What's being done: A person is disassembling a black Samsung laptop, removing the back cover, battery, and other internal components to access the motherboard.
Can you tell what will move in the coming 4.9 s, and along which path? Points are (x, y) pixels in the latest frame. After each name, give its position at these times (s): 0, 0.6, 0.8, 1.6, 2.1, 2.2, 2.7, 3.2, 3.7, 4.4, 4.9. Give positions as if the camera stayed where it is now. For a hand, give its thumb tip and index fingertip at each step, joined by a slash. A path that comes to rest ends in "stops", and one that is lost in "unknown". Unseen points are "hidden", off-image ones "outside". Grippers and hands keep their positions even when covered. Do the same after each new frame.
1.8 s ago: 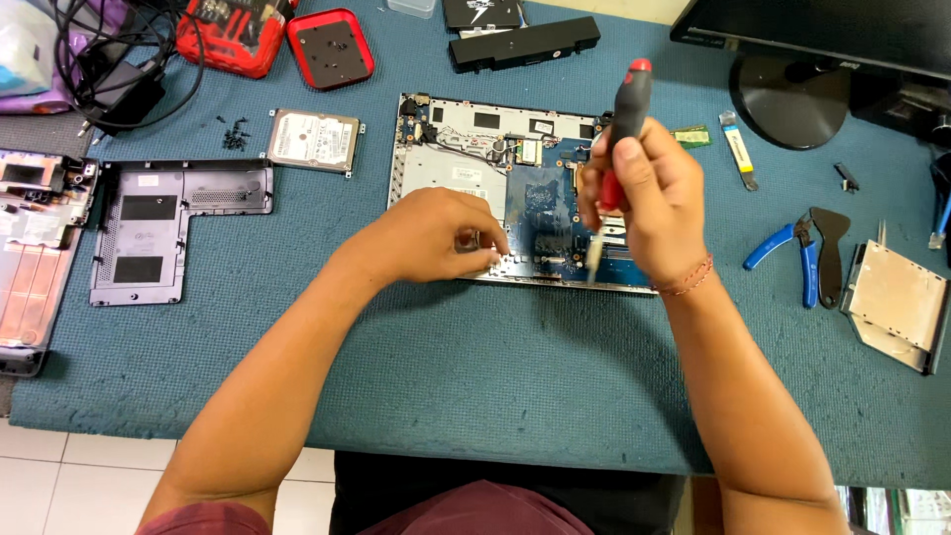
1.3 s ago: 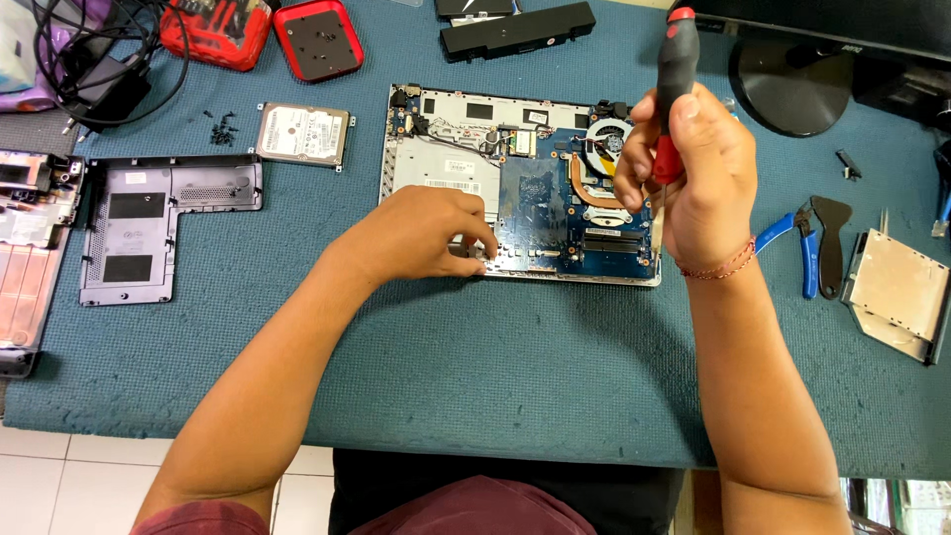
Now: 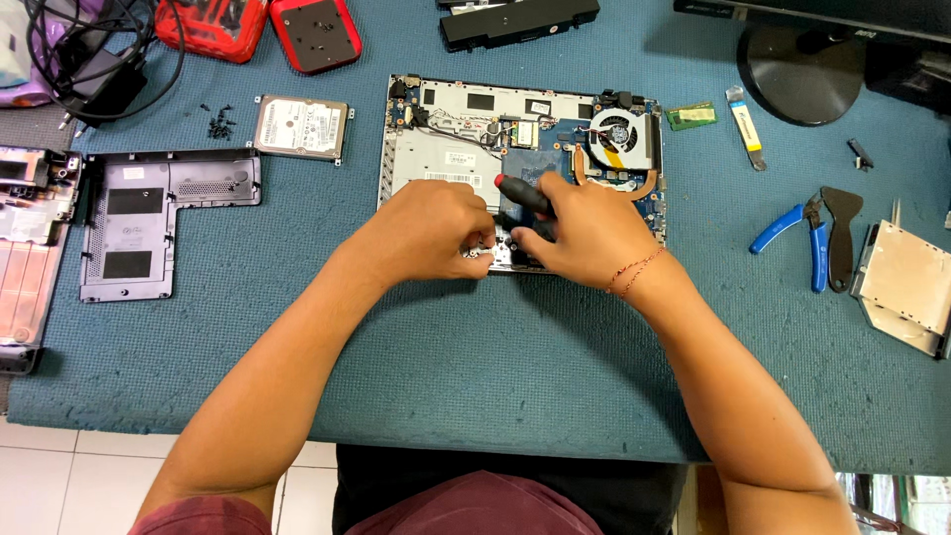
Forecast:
red and black screwdriver: (541, 205) (537, 206) (537, 206) (528, 216) (531, 214) (531, 214) (521, 214) (519, 210) (558, 180) (566, 176) (571, 175)
right hand: (527, 229)/(545, 217) (514, 241)/(539, 223) (516, 242)/(541, 223) (511, 246)/(528, 229) (513, 245)/(530, 228) (513, 245)/(530, 228) (489, 254)/(526, 225) (500, 235)/(525, 221) (541, 209)/(557, 202) (552, 204)/(566, 197) (556, 201)/(573, 196)

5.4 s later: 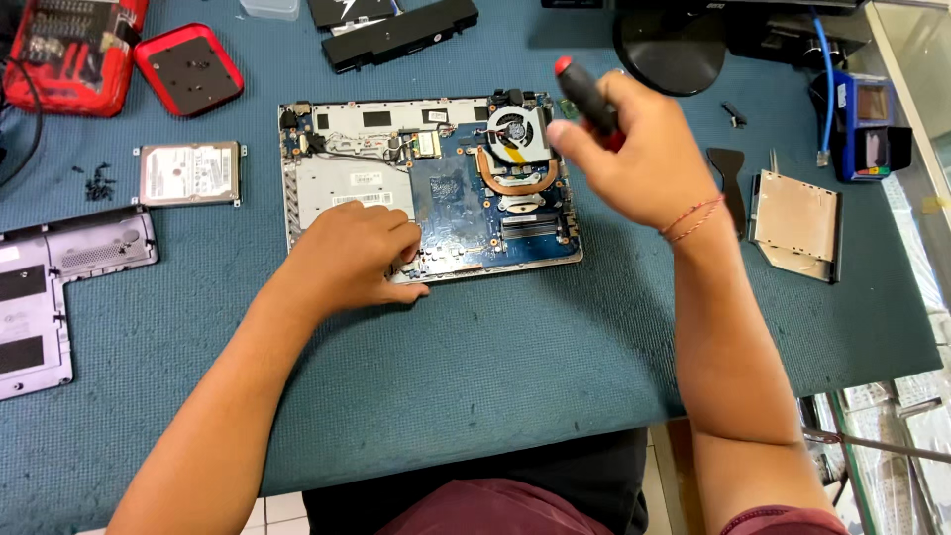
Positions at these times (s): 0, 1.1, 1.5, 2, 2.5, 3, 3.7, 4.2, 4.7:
red and black screwdriver: (599, 116) (653, 123) (673, 107) (635, 110) (629, 116) (620, 120) (624, 116) (594, 56) (571, 71)
left hand: (419, 293)/(396, 261) (434, 236)/(390, 250) (484, 262)/(440, 253) (567, 220)/(534, 159) (557, 233)/(523, 161) (552, 239)/(521, 159) (551, 239)/(523, 159) (558, 241)/(553, 183) (584, 249)/(591, 248)
right hand: (557, 132)/(593, 138) (656, 117)/(624, 125) (677, 107)/(647, 97) (626, 114)/(633, 98) (619, 124)/(633, 100) (598, 133)/(626, 108) (607, 123)/(630, 102) (592, 53)/(601, 44) (566, 77)/(571, 59)

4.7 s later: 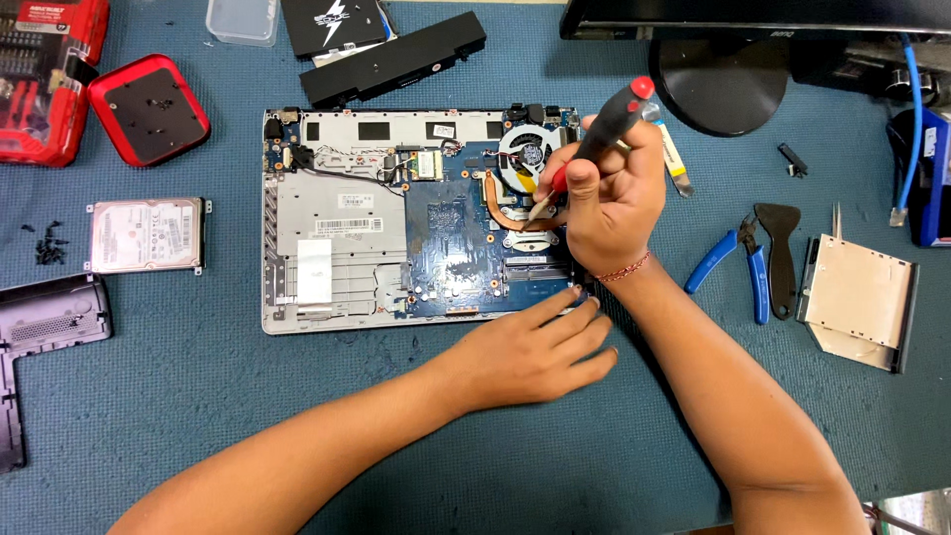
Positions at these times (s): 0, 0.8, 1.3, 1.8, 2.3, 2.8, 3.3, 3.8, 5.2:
red and black screwdriver: (588, 152) (628, 122) (597, 149) (615, 137) (631, 153) (611, 155) stops
left hand: (594, 355)/(604, 352) (585, 344)/(597, 344) (587, 345)/(598, 345) (587, 343)/(595, 345) (649, 138)/(710, 120) (673, 132)/(640, 130) (641, 132)/(691, 77) (695, 164)/(624, 124) (661, 130)/(669, 111)
right hand: (581, 164)/(591, 131) (627, 122)/(636, 102) (569, 161)/(603, 140) (560, 173)/(607, 149) (588, 187)/(602, 174) (574, 207)/(610, 152) (595, 177)/(606, 152) (595, 187)/(592, 164) (592, 185)/(587, 128)

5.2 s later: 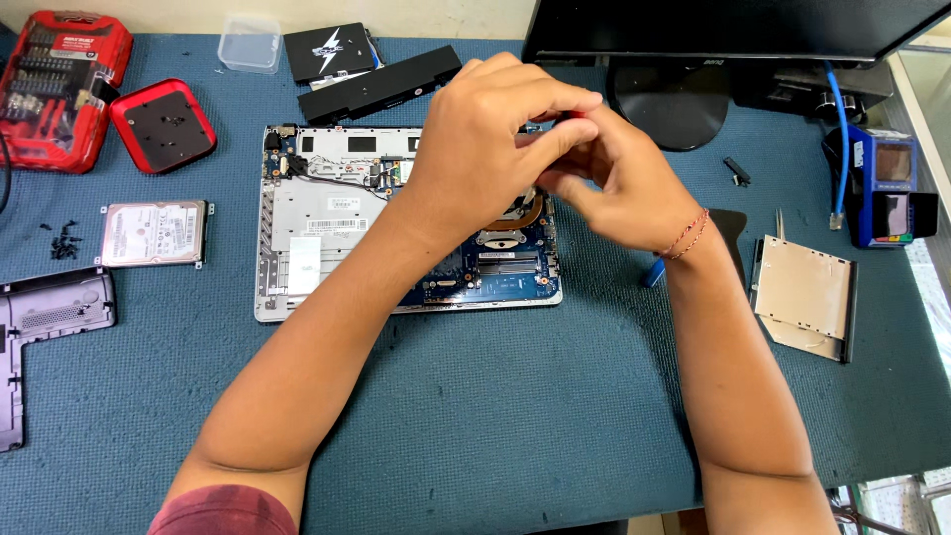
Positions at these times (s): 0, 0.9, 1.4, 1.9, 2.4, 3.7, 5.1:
red and black screwdriver: (556, 146) (553, 149) (542, 149) (537, 155) (501, 174) (501, 180) (498, 190)
left hand: (587, 121)/(593, 106) (575, 120)/(592, 114) (617, 156)/(534, 118) (537, 128)/(577, 118) (507, 153)/(530, 151) (513, 168)/(520, 169) (522, 157)/(514, 161)
right hand: (544, 176)/(537, 127) (544, 172)/(527, 148) (535, 177)/(529, 147) (523, 181)/(537, 152) (504, 194)/(503, 166) (480, 198)/(495, 164) (513, 192)/(495, 174)

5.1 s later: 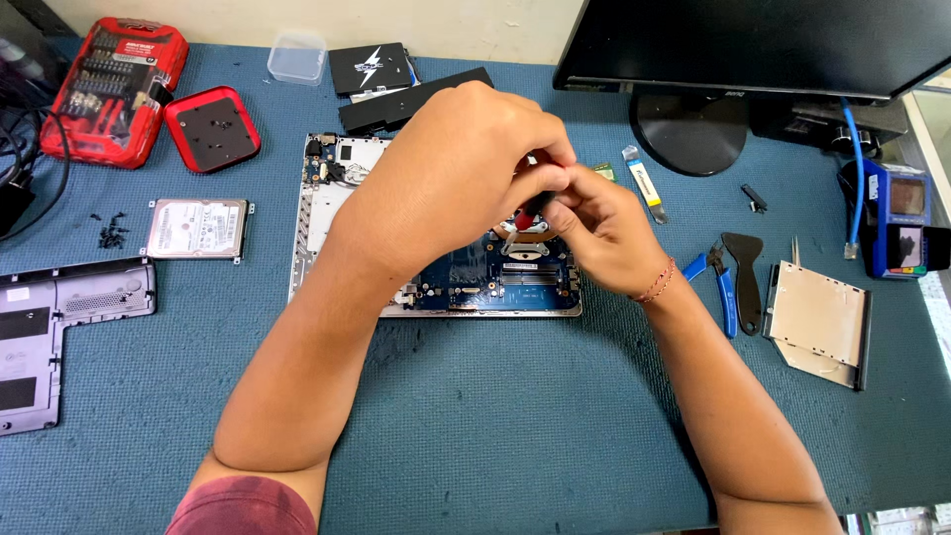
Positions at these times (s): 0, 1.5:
left hand: (563, 172)/(555, 176) (567, 183)/(524, 173)
right hand: (547, 205)/(530, 188) (501, 233)/(531, 187)

